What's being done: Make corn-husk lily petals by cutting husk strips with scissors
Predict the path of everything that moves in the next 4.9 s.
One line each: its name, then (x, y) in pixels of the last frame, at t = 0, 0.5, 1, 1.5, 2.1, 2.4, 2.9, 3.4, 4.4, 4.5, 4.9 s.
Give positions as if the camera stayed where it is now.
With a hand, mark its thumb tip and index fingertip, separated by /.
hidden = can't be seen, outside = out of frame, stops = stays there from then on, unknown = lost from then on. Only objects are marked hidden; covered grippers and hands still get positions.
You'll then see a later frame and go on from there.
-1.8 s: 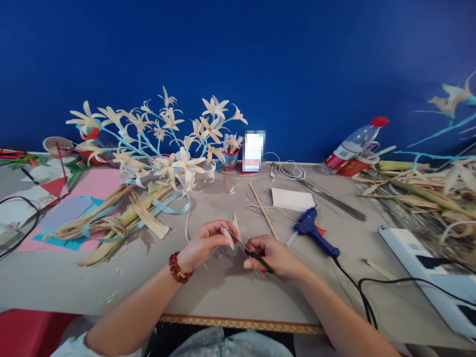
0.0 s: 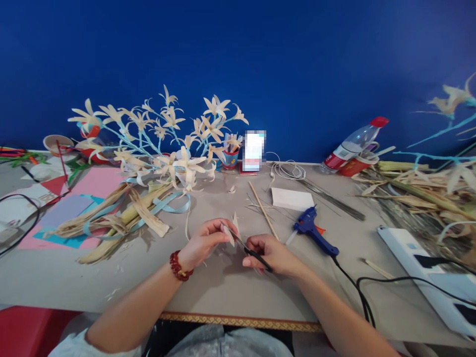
black-handled scissors: (248, 251) (247, 251) (250, 240) (255, 230) (252, 244) (247, 248) (250, 249) (250, 248) (250, 246) (251, 243) (255, 238)
small corn-husk petal: (228, 234) (229, 234) (231, 231) (226, 224) stops
left hand: (232, 237)/(237, 234) (232, 237)/(236, 233) (234, 233)/(234, 236) (230, 227)/(229, 230) (229, 225)/(230, 227) (229, 226)/(231, 231) (229, 227)/(227, 232) (229, 226)/(229, 231) (230, 226)/(229, 232) (230, 226)/(230, 231) (230, 225)/(228, 227)
right hand: (242, 263)/(256, 258) (242, 265)/(257, 258) (243, 251)/(254, 247) (251, 238)/(261, 235) (244, 247)/(251, 237) (247, 258)/(248, 244) (247, 262)/(249, 245) (246, 262)/(249, 245) (246, 261)/(253, 245) (247, 254)/(255, 242) (251, 245)/(260, 242)

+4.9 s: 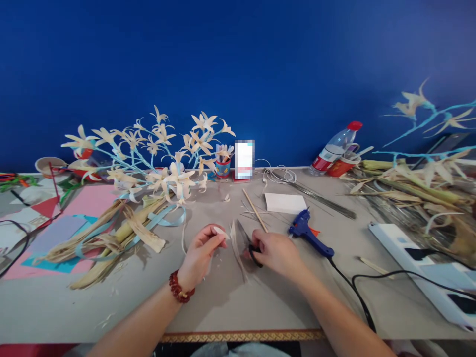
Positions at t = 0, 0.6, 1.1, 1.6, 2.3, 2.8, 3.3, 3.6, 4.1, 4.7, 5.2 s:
small corn-husk petal: (220, 232) (228, 240) (235, 243) (234, 244) (235, 244) (234, 243) (229, 241) (237, 243) stops
left hand: (224, 234)/(223, 236) (231, 243)/(231, 244) (229, 245)/(234, 244) (231, 246)/(232, 250) (231, 249)/(233, 256) (229, 247)/(231, 252) (225, 244)/(228, 247) (232, 249)/(235, 252) stops
right hand: (248, 253)/(257, 249) (234, 245)/(236, 247) (242, 242)/(241, 243) (239, 247)/(239, 250) (238, 248)/(239, 251) (239, 246)/(239, 247) (245, 244)/(245, 248) (241, 247)/(240, 248) (245, 244)/(244, 238) (241, 246)/(240, 242) (242, 246)/(240, 243)

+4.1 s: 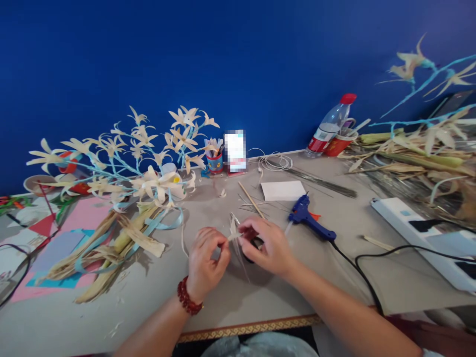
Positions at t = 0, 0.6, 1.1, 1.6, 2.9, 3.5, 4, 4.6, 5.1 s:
small corn-husk petal: (234, 236) (235, 236) (235, 236) (233, 235) (229, 236) (235, 244) (235, 252) stops
right hand: (242, 239)/(240, 233) (239, 242)/(237, 238) (239, 241)/(237, 238) (245, 237)/(241, 231) (245, 227)/(245, 230) (238, 246)/(235, 240) (243, 250)/(242, 244) (242, 253)/(241, 244) (241, 255)/(234, 252)

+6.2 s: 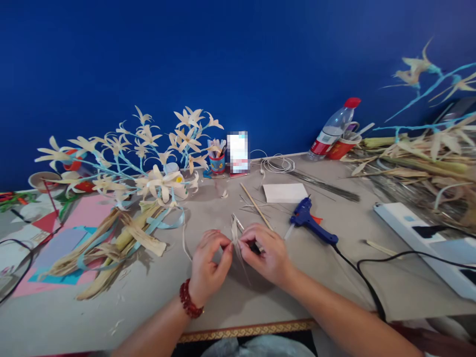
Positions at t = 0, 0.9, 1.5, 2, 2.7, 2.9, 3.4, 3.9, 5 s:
small corn-husk petal: (234, 242) (235, 242) (236, 241) (235, 240) (236, 242) (236, 243) (239, 242) (233, 250) (220, 229)
left hand: (229, 248)/(232, 252) (229, 249)/(231, 257) (228, 248)/(230, 256) (229, 247)/(229, 255) (228, 247)/(231, 253) (230, 248)/(232, 254) (225, 246)/(234, 242) (228, 240)/(230, 245) (220, 232)/(219, 231)
right hand: (243, 244)/(243, 245) (248, 237)/(246, 240) (249, 237)/(246, 234) (245, 241)/(242, 236) (238, 250)/(237, 245) (240, 246)/(240, 248) (243, 238)/(242, 246) (236, 254)/(239, 253) (254, 251)/(261, 245)

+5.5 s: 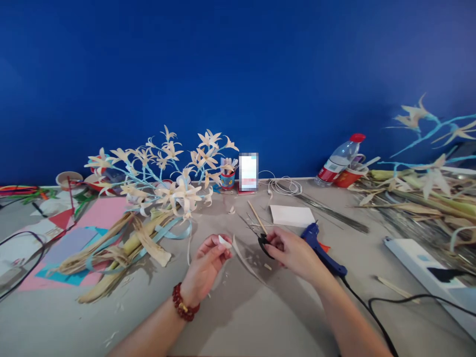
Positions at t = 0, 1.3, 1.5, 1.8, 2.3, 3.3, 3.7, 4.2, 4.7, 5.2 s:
black-handled scissors: (262, 239) (238, 266) stops
small corn-husk petal: (224, 241) (218, 238) (217, 237) (214, 236) (220, 241) (217, 239) stops
left hand: (224, 246)/(222, 247) (217, 240)/(215, 241) (217, 239)/(215, 240) (215, 239)/(213, 240) (220, 244)/(217, 245) stops
right hand: (263, 248)/(266, 247) (241, 281)/(246, 271) (241, 279)/(247, 270) (243, 280)/(247, 271) (245, 278)/(248, 270) (243, 279)/(247, 274) (243, 278)/(246, 275) (244, 276)/(248, 275) (243, 276)/(249, 275) (244, 277)/(252, 275)

